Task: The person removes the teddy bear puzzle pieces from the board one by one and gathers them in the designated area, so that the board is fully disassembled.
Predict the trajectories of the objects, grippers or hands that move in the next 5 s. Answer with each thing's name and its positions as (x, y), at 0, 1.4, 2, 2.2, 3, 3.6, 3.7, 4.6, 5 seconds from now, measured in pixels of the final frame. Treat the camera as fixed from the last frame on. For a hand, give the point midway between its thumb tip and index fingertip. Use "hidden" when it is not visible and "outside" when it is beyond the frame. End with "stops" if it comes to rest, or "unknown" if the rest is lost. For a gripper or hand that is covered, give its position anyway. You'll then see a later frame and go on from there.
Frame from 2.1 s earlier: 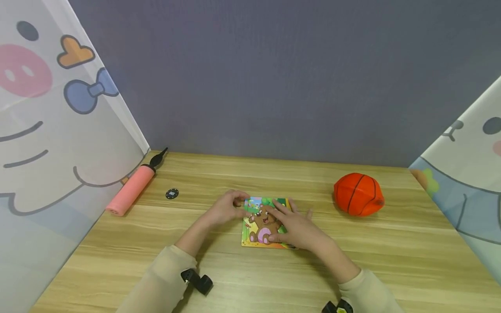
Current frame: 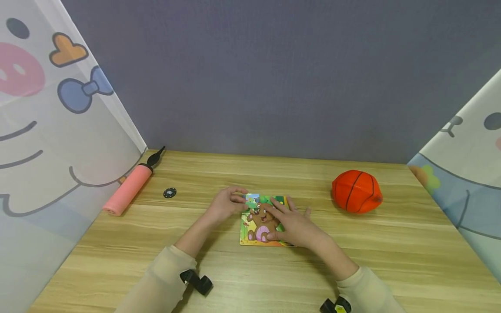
puzzle piece with blue sky and green trees: (253, 201) (225, 201) (208, 201) (204, 202) (193, 205) (190, 205) stops
left hand: (247, 203) (217, 203) (199, 203) (194, 203) (182, 206) (178, 206) (178, 206) (181, 201) (199, 202)

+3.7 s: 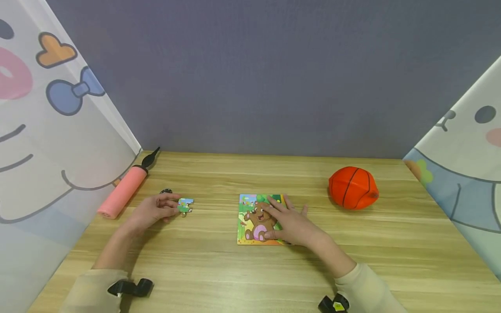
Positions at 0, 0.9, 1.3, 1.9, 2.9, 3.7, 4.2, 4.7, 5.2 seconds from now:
left hand: (174, 207) (177, 202) (196, 203) (215, 204) (245, 206) (255, 207) (255, 209) stops

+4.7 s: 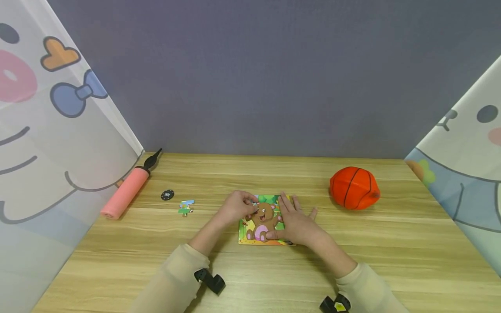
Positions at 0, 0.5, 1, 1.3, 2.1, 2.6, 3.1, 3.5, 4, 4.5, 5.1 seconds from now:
puzzle piece with brown bear head and green leaves: (265, 201) (265, 201) (265, 202) (266, 201) (267, 201) (265, 201) (260, 201) (251, 202) (242, 202) (230, 202) (219, 202)
left hand: (257, 210) (259, 212) (259, 212) (258, 211) (259, 204) (257, 201) (253, 201) (244, 202) (233, 202) (221, 201) (208, 201)

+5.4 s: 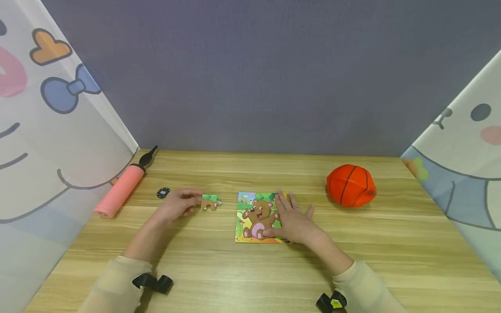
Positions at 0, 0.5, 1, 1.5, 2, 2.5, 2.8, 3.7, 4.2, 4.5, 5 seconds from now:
left hand: (199, 199) (193, 200) (192, 200) (191, 198) (200, 200) (218, 205) (226, 208) (252, 210) (260, 209) (266, 208) (272, 206)

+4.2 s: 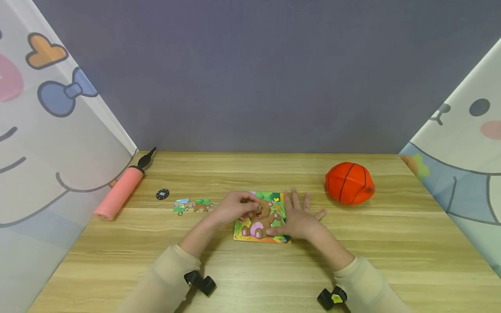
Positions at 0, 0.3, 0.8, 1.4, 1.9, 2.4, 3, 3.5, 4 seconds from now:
left hand: (259, 209) (265, 208) (271, 205) (271, 204) stops

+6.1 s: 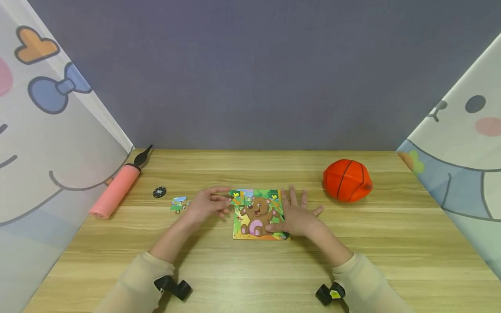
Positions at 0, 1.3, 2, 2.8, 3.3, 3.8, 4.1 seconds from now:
puzzle piece with dark green bush and yellow flower: (236, 197) (225, 201) stops
left hand: (228, 200) (216, 202) (222, 203) (242, 213) (244, 215) stops

